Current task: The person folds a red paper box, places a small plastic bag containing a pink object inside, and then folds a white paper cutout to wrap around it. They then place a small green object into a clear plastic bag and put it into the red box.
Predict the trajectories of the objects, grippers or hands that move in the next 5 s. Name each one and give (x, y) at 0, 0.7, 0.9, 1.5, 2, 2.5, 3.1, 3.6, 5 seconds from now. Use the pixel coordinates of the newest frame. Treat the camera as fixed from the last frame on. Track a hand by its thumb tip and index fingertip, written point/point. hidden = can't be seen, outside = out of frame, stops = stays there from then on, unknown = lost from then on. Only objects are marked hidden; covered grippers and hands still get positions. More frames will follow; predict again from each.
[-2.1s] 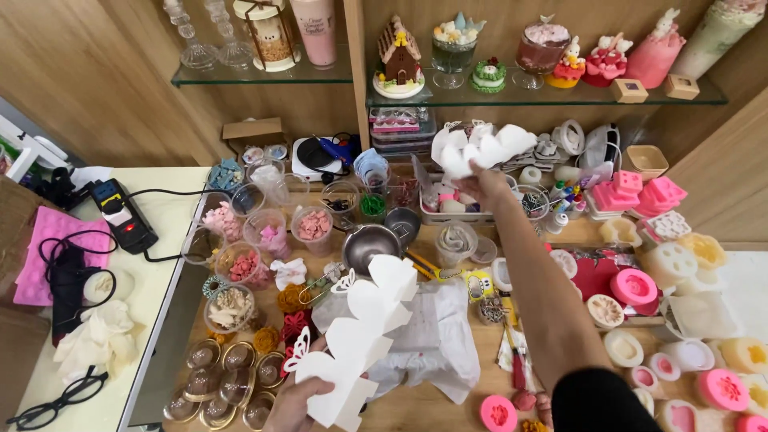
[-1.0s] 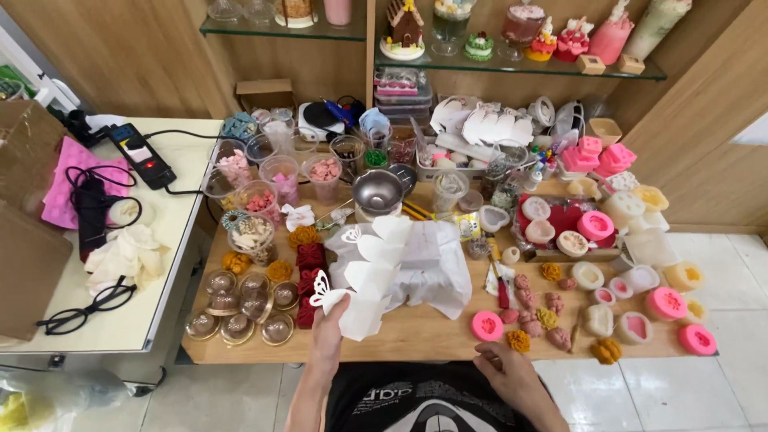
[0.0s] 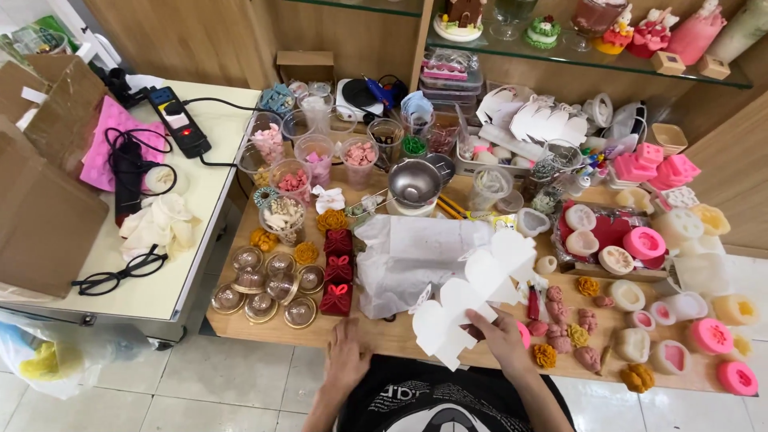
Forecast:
red and white butterfly paper box: (472, 296) (497, 298) (511, 311) (542, 313) (499, 293) (515, 241) (463, 237) (460, 277) (492, 342)
left hand: (371, 347)/(355, 317) (405, 335)/(341, 316) (418, 325)/(342, 310) unknown
right hand: (472, 313)/(466, 311) (496, 315)/(494, 311) (500, 329)/(505, 322) (508, 310)/(509, 305) (490, 288)/(490, 283) (507, 263)/(500, 262) (461, 262)/(454, 258) (552, 256)/(518, 240) (503, 324)/(504, 320)

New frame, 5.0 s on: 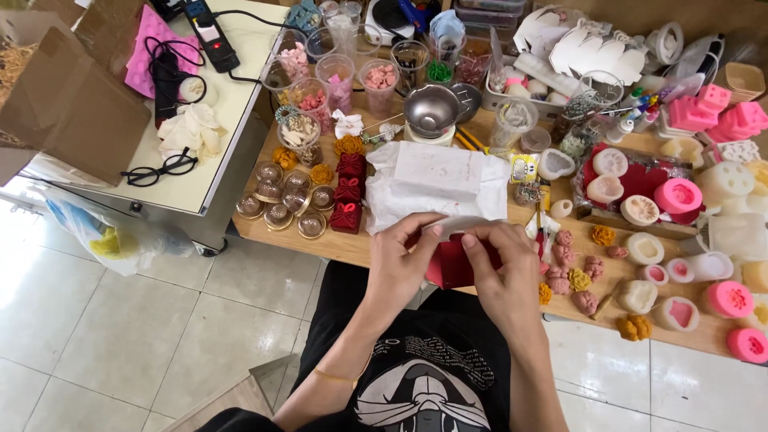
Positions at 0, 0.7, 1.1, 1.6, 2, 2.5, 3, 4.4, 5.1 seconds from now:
red and white butterfly paper box: (454, 256) (466, 269) (467, 262) (472, 275) (472, 273) (474, 270) (464, 267) (455, 243) (448, 242)
left hand: (438, 227)/(445, 220) (457, 247)/(462, 228) (478, 289)/(470, 232) (465, 261)/(463, 242) (463, 247)/(463, 235) (465, 251)/(466, 242) (454, 250)/(455, 242) (467, 278)/(427, 202) (452, 277)/(440, 214)
right hand: (466, 239)/(469, 236) (470, 236)/(464, 241) (481, 236)/(475, 239) (481, 251)/(477, 251) (476, 253)/(473, 250) (479, 247)/(475, 245) (472, 244)/(469, 244) (480, 258)/(497, 220) (472, 268)/(464, 253)

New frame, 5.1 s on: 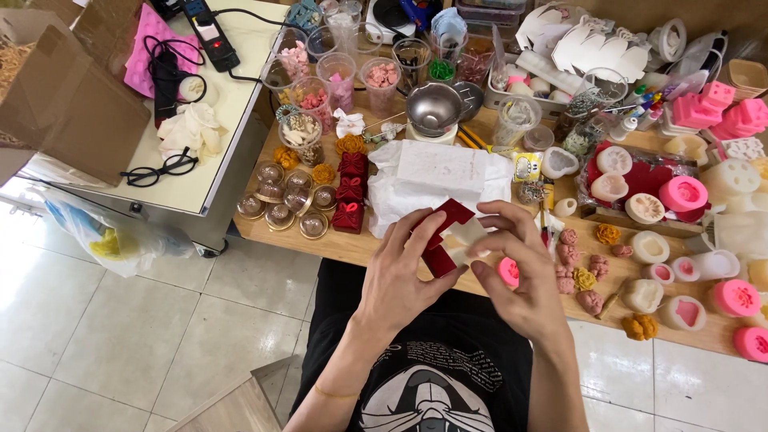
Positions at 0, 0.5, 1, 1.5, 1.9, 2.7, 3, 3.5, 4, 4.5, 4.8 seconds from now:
left hand: (456, 273)/(443, 210) (445, 275)/(447, 215) (439, 262)/(441, 225) (461, 270)/(446, 226) (462, 270)/(448, 209) (441, 267)/(425, 198) (446, 272)/(455, 217) (461, 270)/(464, 222) (454, 271)/(457, 233) (426, 230)/(417, 197) (407, 219)/(452, 234)
right hand: (476, 264)/(468, 249) (456, 286)/(443, 263) (470, 254)/(473, 231) (470, 247)/(482, 222) (472, 263)/(467, 231) (485, 275)/(478, 260) (485, 244)/(481, 228) (465, 242)/(484, 203) (464, 246)/(471, 205) (502, 234)/(501, 196) (460, 252)/(465, 215)

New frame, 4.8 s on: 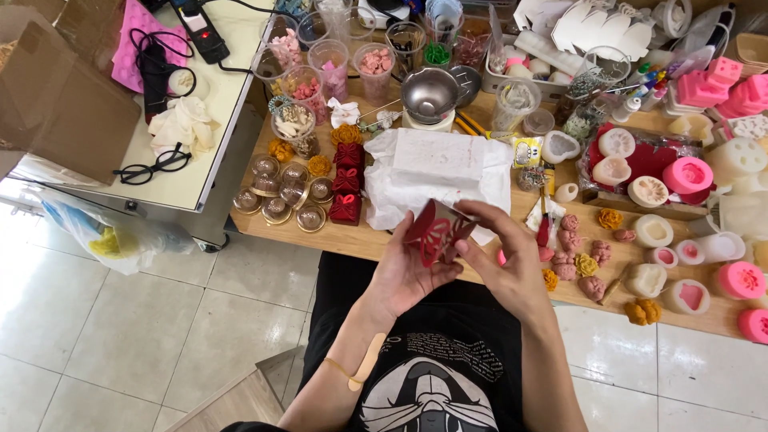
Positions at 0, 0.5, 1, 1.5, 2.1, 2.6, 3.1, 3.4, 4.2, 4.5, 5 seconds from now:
red and white butterfly paper box: (437, 233) (447, 212) (421, 141) (431, 148) stops
clear plastic cup of small bags: (514, 102) (514, 102) (514, 102) (514, 102) (514, 102) (514, 102) (514, 102) (511, 101) (512, 102) (512, 99) (533, 129)
left hand: (405, 212)/(452, 226) (460, 237)/(436, 179) (435, 164)/(405, 116) (434, 229)/(419, 206) (428, 259)/(421, 241) (447, 284)/(412, 233) (448, 287)/(413, 236) (447, 289)/(411, 238) (448, 292)/(417, 238) (449, 289)/(416, 236) (456, 279)/(433, 245)
right hand: (459, 244)/(464, 206) (475, 225)/(473, 214) (537, 271)/(537, 265) (568, 244)/(566, 243) (537, 242)/(537, 239) (545, 157)/(542, 151) (513, 105)/(515, 104) (513, 114)/(514, 112) (527, 102)/(542, 88) (526, 108)/(535, 110) (547, 137)/(547, 139)

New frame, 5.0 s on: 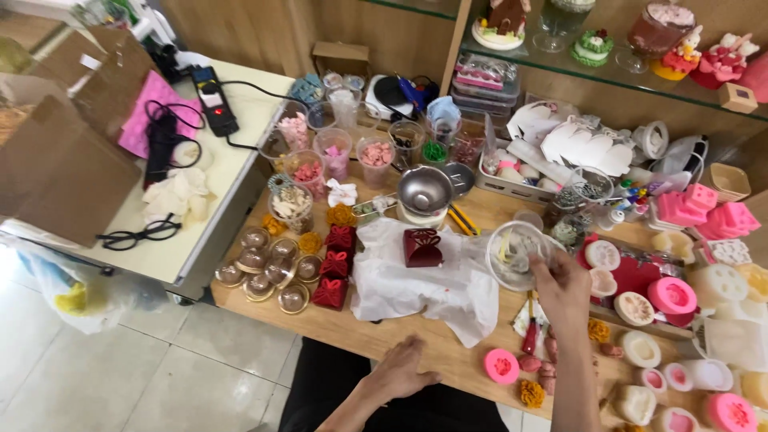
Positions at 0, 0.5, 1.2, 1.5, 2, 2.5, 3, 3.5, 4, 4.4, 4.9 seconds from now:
clear plastic cup of small bags: (518, 256) (449, 343) (453, 374) (457, 380) (457, 361) (456, 361) (462, 350) (455, 339) (470, 339) (467, 346) (464, 344)
small patterned plastic bag: hidden hidden hidden hidden hidden (475, 322) (496, 333) (515, 366) (481, 401) (478, 412) (479, 413)
left hand: (439, 380)/(419, 337) (466, 365)/(414, 269) (461, 371)/(412, 296) (458, 371)/(419, 308) (457, 375)/(409, 294) (456, 375)/(436, 344) (454, 376)/(448, 330) (449, 366)/(437, 312) (465, 365)/(448, 326) (454, 359)/(437, 338) (462, 364)/(440, 332)
right hand: (532, 253)/(533, 254) (478, 318)/(491, 295) (459, 367)/(454, 354) (448, 357)/(451, 334) (454, 347)/(458, 336) (483, 329)/(477, 324) (527, 311)/(519, 310) (490, 330)/(499, 308) (461, 342)/(463, 330) (457, 354)/(459, 344) (468, 350)/(466, 328)

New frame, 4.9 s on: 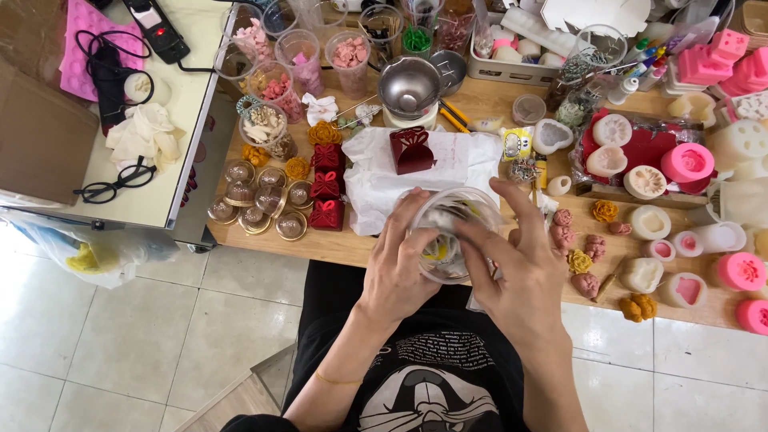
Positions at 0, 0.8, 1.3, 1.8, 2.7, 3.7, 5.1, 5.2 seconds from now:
clear plastic cup of small bags: (455, 234) (455, 227) (533, 116) (510, 80) (513, 73) stops
small patterned plastic bag: (479, 300) (503, 284) (566, 206) (519, 147) (476, 245) (446, 283) stops
left hand: (461, 258)/(431, 228) (455, 255)/(433, 206) (438, 246)/(414, 193) (405, 236)/(392, 205) (464, 228)/(465, 234) (442, 275)/(449, 246) (452, 259)/(444, 274) (454, 258)/(445, 274)
right hand: (464, 242)/(460, 219) (482, 228)/(504, 208) (577, 148)/(574, 137) (524, 95)/(528, 99) (492, 235)/(491, 221) (478, 268)/(460, 265) (592, 281)/(602, 268) (600, 272)/(610, 257)

